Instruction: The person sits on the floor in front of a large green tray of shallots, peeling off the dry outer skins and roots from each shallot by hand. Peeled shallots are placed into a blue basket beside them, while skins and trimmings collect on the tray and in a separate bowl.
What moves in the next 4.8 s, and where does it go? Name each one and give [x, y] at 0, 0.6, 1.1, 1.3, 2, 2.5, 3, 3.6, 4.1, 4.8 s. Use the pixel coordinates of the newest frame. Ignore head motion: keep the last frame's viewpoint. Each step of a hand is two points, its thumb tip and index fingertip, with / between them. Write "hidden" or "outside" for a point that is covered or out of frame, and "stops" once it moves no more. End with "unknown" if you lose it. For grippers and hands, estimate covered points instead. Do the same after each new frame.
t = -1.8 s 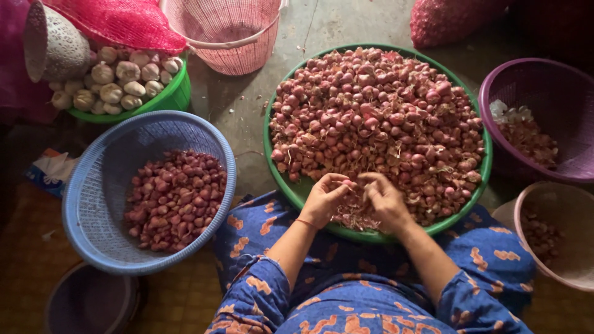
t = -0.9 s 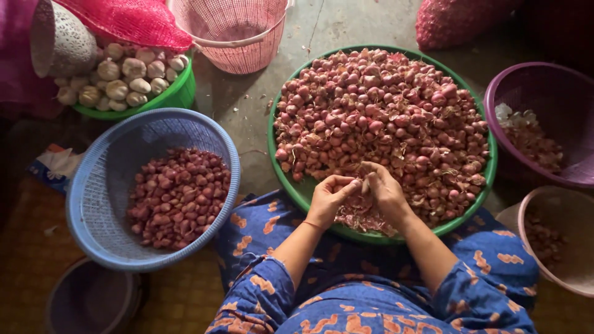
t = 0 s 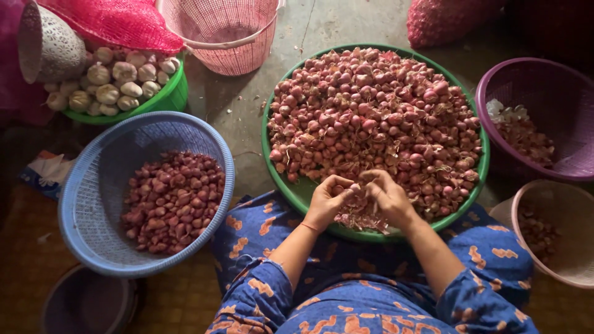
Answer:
small knife with teal handle: [368, 192] [389, 172] [379, 186] [360, 184] [366, 188] [366, 185] [358, 196] [365, 192] [371, 190] [359, 196]
small red shallot: hidden hidden hidden [347, 179] [353, 187] [346, 186] [346, 179] [348, 189] [348, 192] [343, 192]
left hand: [352, 191]/[352, 185] [257, 169]/[243, 153] [330, 178]/[327, 173] [339, 181]/[339, 177] [348, 196]/[351, 185] [346, 192]/[347, 180] [342, 187]/[341, 178] [346, 192]/[342, 189] [348, 195]/[344, 185] [342, 192]/[338, 189]
right hand: [369, 186]/[365, 178] [376, 171]/[374, 169] [364, 187]/[363, 177] [349, 189]/[348, 180] [351, 188]/[352, 191] [355, 184]/[352, 186] [360, 188]/[353, 176] [353, 192]/[351, 189] [356, 189]/[362, 170] [350, 200]/[349, 187]

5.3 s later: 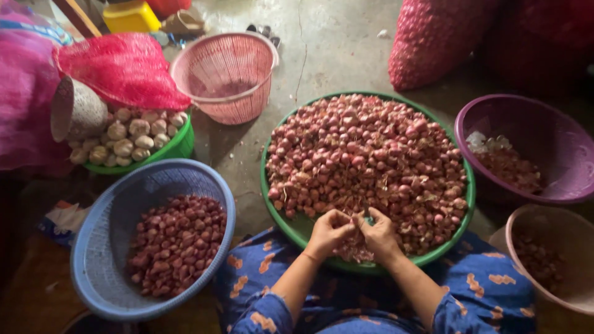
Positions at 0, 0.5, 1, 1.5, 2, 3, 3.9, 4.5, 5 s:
small red shallot: [354, 218] [350, 222] [342, 231] hidden hidden hidden hidden hidden hidden
left hand: [353, 224]/[350, 221] [351, 224]/[347, 222] [357, 231]/[352, 231] [321, 205]/[319, 197] [345, 227]/[343, 226] [344, 230]/[343, 225] [343, 219]/[342, 223] [340, 216]/[344, 214] [340, 218]/[344, 208]
right hand: [354, 214]/[354, 217] [357, 226]/[353, 220] [359, 228]/[356, 228] [357, 227]/[359, 209] [348, 225]/[345, 217] [354, 229]/[351, 227] [352, 230]/[349, 223] [362, 219]/[353, 207] [367, 222]/[358, 206]

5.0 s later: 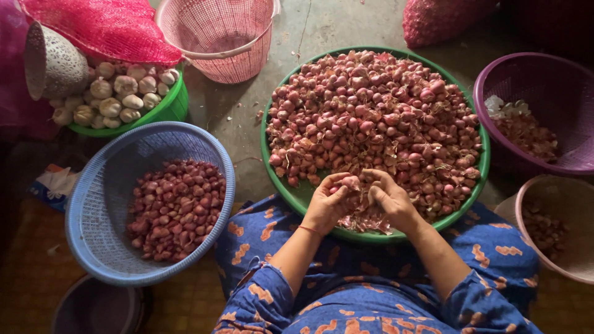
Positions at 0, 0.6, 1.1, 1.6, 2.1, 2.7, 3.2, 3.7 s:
small knife with teal handle: hidden hidden [369, 198] [371, 194] [372, 191] [371, 186] [370, 187] [385, 179]
plump pink shallot: [351, 183] [353, 185] [355, 187] [356, 189] [353, 189] [354, 184] [354, 186] [350, 195]
left hand: [343, 186]/[347, 175] [347, 190]/[347, 179] [350, 190]/[349, 179] [350, 193]/[350, 180] [354, 190]/[347, 186] [349, 188]/[349, 181] [351, 189]/[356, 184] [346, 189]/[352, 181]
right hand: [371, 190]/[362, 174] [365, 189]/[358, 182] [364, 197]/[360, 180] [367, 189]/[361, 179] [362, 190]/[363, 187] [360, 185]/[360, 184] [361, 186]/[365, 182] [372, 180]/[373, 181]

